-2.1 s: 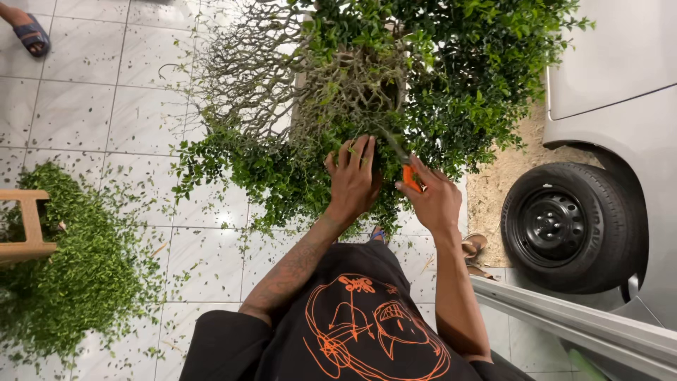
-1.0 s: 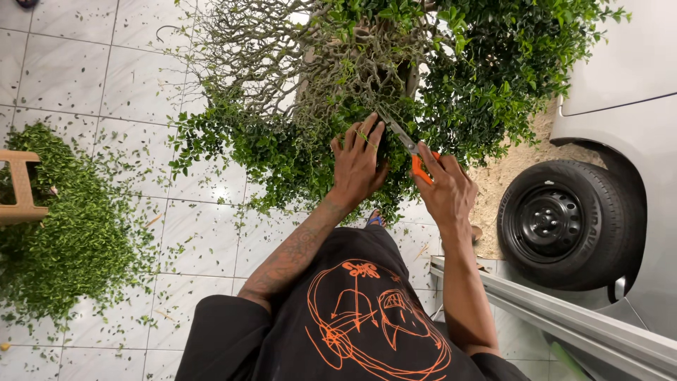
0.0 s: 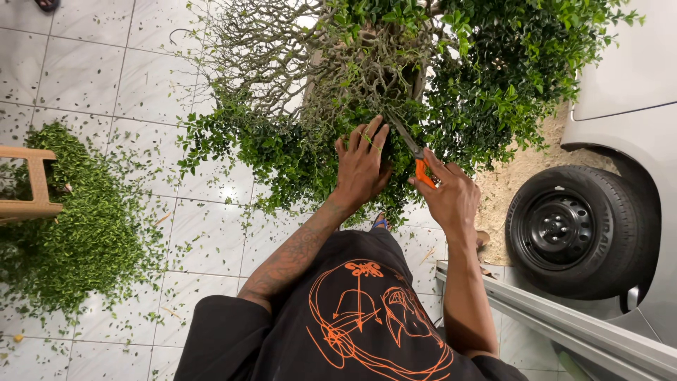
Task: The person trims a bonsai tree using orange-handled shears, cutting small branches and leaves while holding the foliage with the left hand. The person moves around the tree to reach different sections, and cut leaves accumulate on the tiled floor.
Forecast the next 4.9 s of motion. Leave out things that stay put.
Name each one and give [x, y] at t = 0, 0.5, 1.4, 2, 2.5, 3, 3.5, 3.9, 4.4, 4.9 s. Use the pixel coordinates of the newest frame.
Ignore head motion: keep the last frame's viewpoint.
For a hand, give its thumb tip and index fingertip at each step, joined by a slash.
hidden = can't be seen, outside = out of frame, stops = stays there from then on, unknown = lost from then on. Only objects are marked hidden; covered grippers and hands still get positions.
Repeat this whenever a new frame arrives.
orange-handled shears: [418, 155] [421, 155] [423, 143] [424, 140] [425, 140] [416, 127] [424, 125] [429, 161] [429, 155] [424, 155]
right hand: [411, 180]/[427, 151] [415, 182]/[432, 155] [432, 165]/[435, 146] [432, 163]/[435, 145] [424, 164]/[435, 141] [419, 151]/[427, 128] [424, 152]/[434, 123] [425, 188]/[436, 162] [421, 182]/[434, 155] [422, 182]/[431, 152]

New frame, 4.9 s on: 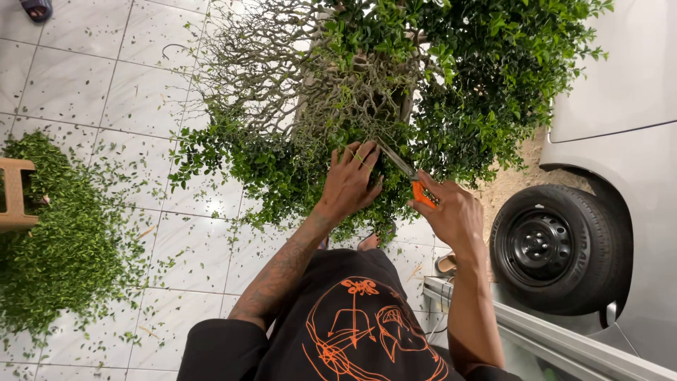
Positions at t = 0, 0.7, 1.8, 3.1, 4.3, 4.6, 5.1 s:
right hand: [411, 201]/[419, 172] [407, 199]/[421, 177] [412, 207]/[419, 180] [421, 192]/[419, 164] [424, 203]/[428, 176] [429, 198]/[428, 172] [426, 193]/[425, 167]

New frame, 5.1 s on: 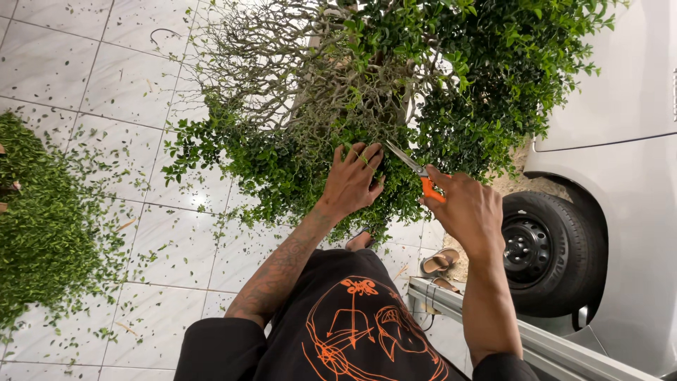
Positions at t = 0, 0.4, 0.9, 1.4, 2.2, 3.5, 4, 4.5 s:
orange-handled shears: [421, 171] [417, 165] [417, 165] [432, 175] [417, 192] [421, 185] stops
right hand: [430, 197]/[430, 171] [428, 195]/[426, 167] [429, 192]/[426, 168] [434, 199]/[443, 173] [410, 219]/[424, 192] [421, 210]/[429, 183] stops

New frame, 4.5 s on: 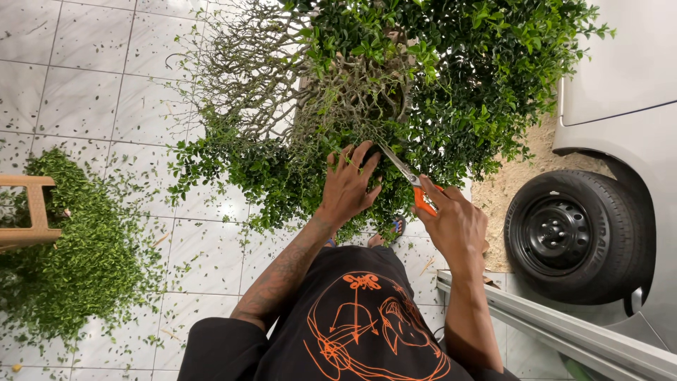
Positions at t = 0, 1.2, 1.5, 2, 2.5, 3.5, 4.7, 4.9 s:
orange-handled shears: [415, 181] [410, 177] [409, 177] [417, 178] [427, 196] [403, 174] [403, 169] [405, 168]
right hand: [416, 208]/[423, 179] [407, 204]/[416, 176] [406, 204]/[415, 176] [410, 204]/[428, 180] [419, 223]/[436, 196] [392, 198]/[411, 172] [394, 192]/[411, 168] [395, 190]/[412, 167]

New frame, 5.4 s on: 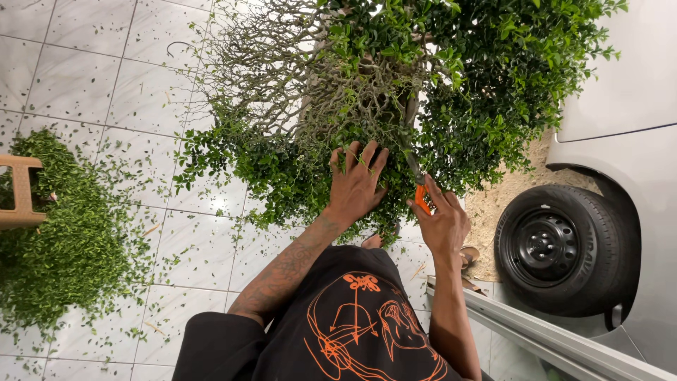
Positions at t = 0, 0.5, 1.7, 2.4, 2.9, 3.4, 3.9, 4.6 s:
orange-handled shears: [418, 179] [418, 175] [420, 204] [431, 187] [424, 210] [423, 189] [419, 185] [422, 190]
right hand: [410, 202]/[431, 178] [411, 198]/[428, 175] [412, 233]/[427, 207] [420, 212]/[439, 192] [417, 236]/[431, 208] [414, 211]/[431, 188] [408, 206]/[425, 183] [409, 211]/[428, 188]

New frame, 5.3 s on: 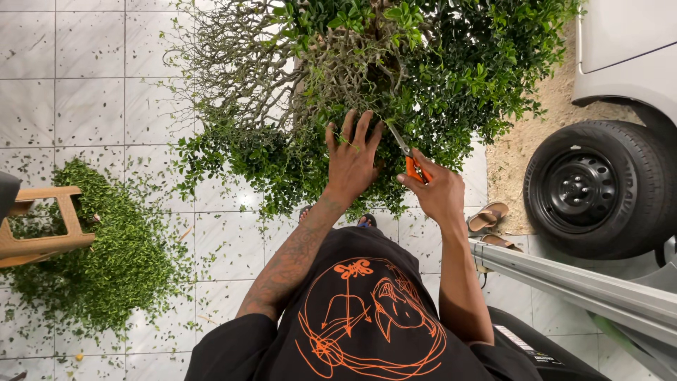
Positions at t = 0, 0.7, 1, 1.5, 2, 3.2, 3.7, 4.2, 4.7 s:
orange-handled shears: [408, 153] [408, 151] [414, 156] [418, 152] [412, 144] [416, 159] [417, 166] [420, 167] [415, 156]
left hand: [381, 155]/[380, 124] [383, 153]/[380, 122] [383, 154]/[381, 121] [371, 146]/[379, 128] [369, 147]/[380, 129] [372, 152]/[378, 130] [376, 158]/[379, 125] [385, 157]/[364, 117] [386, 157]/[375, 124]
right hand: [398, 176]/[412, 151] [397, 175]/[413, 151] [403, 180]/[420, 154] [406, 177]/[425, 152] [401, 168]/[416, 145] [406, 183]/[423, 163] [407, 190]/[423, 171] [409, 195]/[428, 166] [406, 185]/[422, 157]

